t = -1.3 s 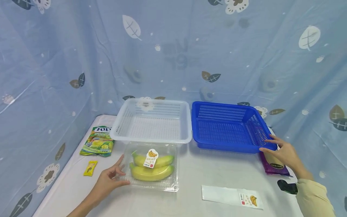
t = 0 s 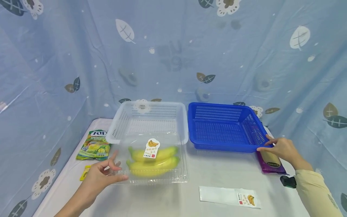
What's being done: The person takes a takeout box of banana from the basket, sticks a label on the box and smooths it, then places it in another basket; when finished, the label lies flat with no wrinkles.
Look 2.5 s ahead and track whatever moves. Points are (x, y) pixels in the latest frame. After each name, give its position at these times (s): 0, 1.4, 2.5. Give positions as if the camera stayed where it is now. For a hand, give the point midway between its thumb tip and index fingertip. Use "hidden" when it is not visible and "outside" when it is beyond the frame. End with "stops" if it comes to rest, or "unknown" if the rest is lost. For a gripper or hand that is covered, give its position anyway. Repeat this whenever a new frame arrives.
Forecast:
clear plastic box of bananas: (152, 159) (199, 115) (223, 121)
left hand: (122, 175) (178, 123) (212, 127)

